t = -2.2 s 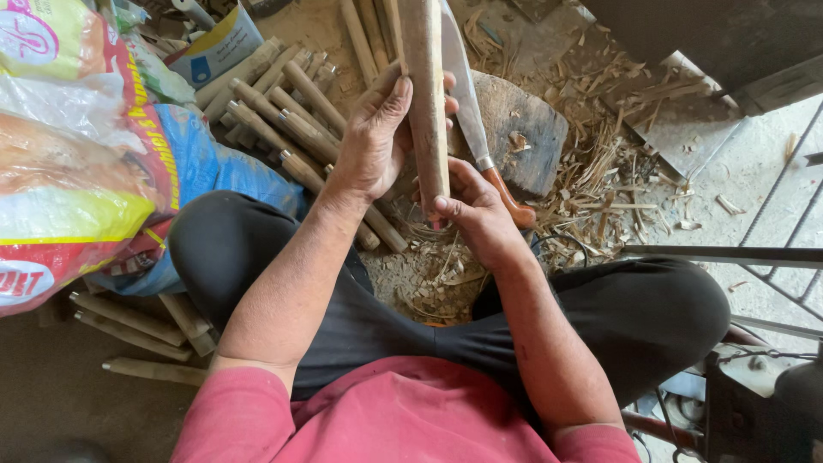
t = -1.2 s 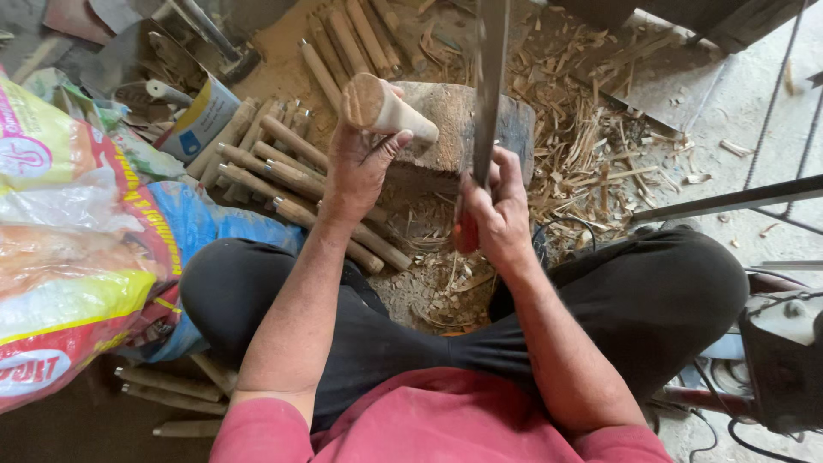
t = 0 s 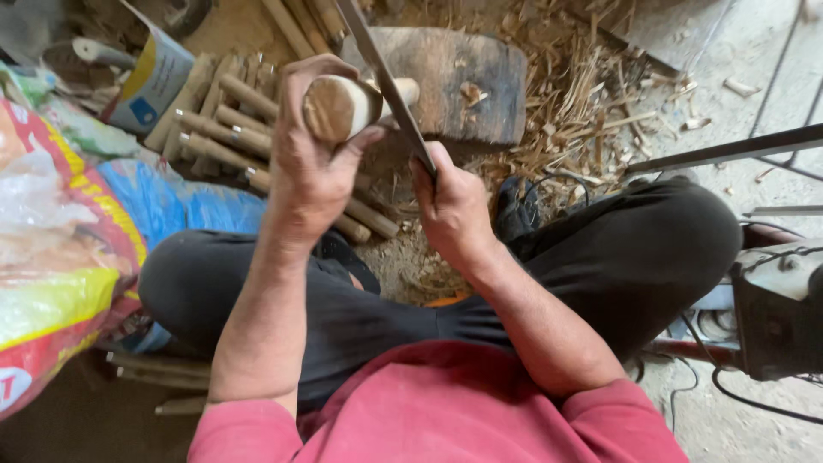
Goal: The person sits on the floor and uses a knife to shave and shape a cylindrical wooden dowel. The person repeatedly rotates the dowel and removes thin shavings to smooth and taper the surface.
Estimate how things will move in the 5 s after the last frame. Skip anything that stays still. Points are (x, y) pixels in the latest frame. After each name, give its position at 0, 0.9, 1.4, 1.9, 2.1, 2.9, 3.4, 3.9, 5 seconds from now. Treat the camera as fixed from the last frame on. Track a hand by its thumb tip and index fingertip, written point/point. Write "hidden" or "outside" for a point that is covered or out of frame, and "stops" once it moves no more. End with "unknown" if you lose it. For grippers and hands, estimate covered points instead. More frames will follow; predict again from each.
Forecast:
wooden dowel with metal ferrule: (363, 103) (364, 94) (368, 112) (362, 92) (368, 89) (370, 106) (383, 97) (372, 114) (364, 98)
large knife with reddish wooden handle: (397, 105) (411, 95) (459, 115) (416, 101) (444, 93) (435, 113) (424, 101) (417, 95) (429, 106)
left hand: (396, 136)/(353, 87) (397, 126)/(350, 72) (398, 134)/(349, 89) (402, 119)/(343, 70) (379, 129)/(336, 89) (394, 137)/(349, 99) (404, 132)/(361, 88) (404, 112)/(359, 66) (402, 116)/(351, 68)
right hand: (414, 170)/(416, 167) (434, 177)/(433, 172) (453, 173)/(448, 160) (424, 160)/(431, 157) (443, 167)/(442, 163) (444, 170)/(438, 155) (434, 152)/(438, 148) (432, 145)/(433, 137) (443, 159)/(441, 149)

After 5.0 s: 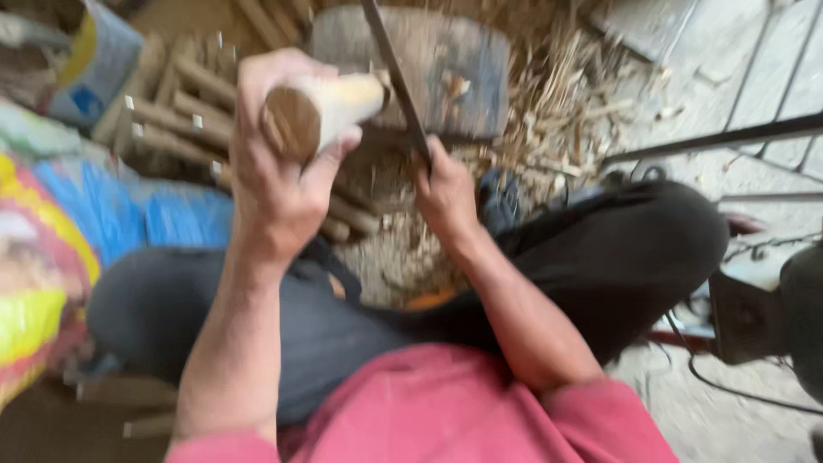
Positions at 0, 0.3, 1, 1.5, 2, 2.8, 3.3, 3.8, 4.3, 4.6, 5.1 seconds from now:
wooden dowel with metal ferrule: (331, 107) (345, 111) (333, 91) (335, 124) (340, 88) (218, 92) (251, 133) (267, 135) (273, 114) (278, 101) (289, 136)
large knife with reddish wooden handle: (405, 103) (405, 100) (410, 93) (417, 101) (425, 74) (399, 90) (388, 81) (383, 72) (370, 87) stops
left hand: (376, 125)/(312, 72) (374, 134)/(320, 90) (371, 120)/(311, 78) (371, 115)/(307, 66) (372, 119)/(311, 68) (232, 109)/(202, 60) (188, 101)/(242, 75) (204, 102)/(276, 86) (237, 112)/(242, 48) (242, 118)/(239, 63) (181, 106)/(138, 87)
right hand: (422, 158)/(419, 146) (420, 146)/(421, 153) (422, 138)/(424, 137) (427, 138)/(419, 130) (427, 127)/(428, 135) (413, 139)/(433, 98) (409, 132)/(414, 84) (406, 131)/(421, 84) (331, 228)/(322, 172) (341, 208)/(334, 164) (410, 134)/(405, 127)

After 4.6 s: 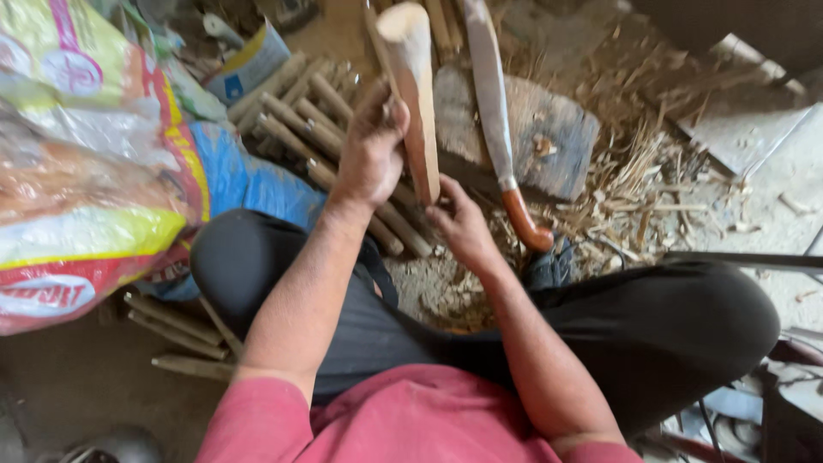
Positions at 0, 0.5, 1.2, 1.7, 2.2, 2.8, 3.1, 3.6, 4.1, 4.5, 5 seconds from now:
wooden dowel with metal ferrule: (417, 107) (422, 132) (451, 140) (426, 134) (438, 114) (416, 137) (403, 124) (393, 125) (376, 162) (400, 151) (447, 115)
large knife with reddish wooden handle: (496, 129) (496, 129) (496, 129) (496, 129) (496, 129) (496, 129) (496, 129) (496, 129) (496, 129) (482, 129) (497, 153)
left hand: (399, 106)/(407, 70) (361, 86)/(333, 66) (448, 136)/(458, 103) (431, 89)/(442, 104) (404, 55)/(459, 69) (401, 109)/(425, 101) (371, 112)/(410, 106) (353, 111)/(386, 94) (359, 138)/(369, 111) (392, 138)/(344, 92) (450, 96)/(433, 60)
right hand: (425, 209)/(431, 172) (514, 159)/(509, 154) (426, 217)/(431, 196) (420, 218)/(426, 175) (431, 209)/(420, 189) (411, 211)/(419, 172) (441, 206)/(420, 190) (421, 221)/(445, 183) (431, 209)/(443, 191) (491, 196)/(504, 158) (489, 184)/(483, 192)

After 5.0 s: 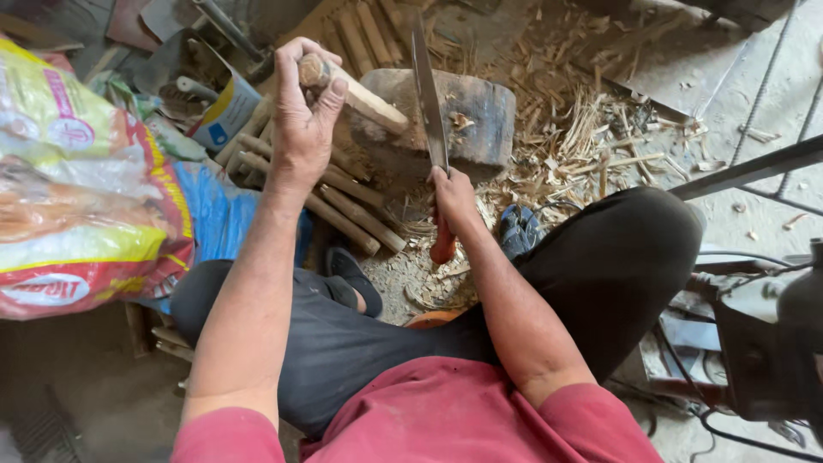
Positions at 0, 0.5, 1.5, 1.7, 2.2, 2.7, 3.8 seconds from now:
wooden dowel with metal ferrule: (358, 96) (362, 108) (385, 114) (388, 117) (399, 119) (401, 128) (402, 126)
large knife with reddish wooden handle: (436, 141) (446, 159) (403, 94) (393, 105) (395, 102) (400, 100) (406, 112)
left hand: (357, 80)/(332, 47) (352, 105)/(327, 66) (382, 134)/(355, 91) (381, 142)/(368, 98) (389, 140)/(384, 96) (393, 138)/(387, 97) (402, 151)/(383, 111)
right hand: (440, 175)/(437, 184) (443, 190)/(440, 190) (426, 169)/(424, 156) (412, 166)/(414, 157) (414, 164)/(416, 158) (422, 161)/(426, 155) (423, 168)/(428, 168)

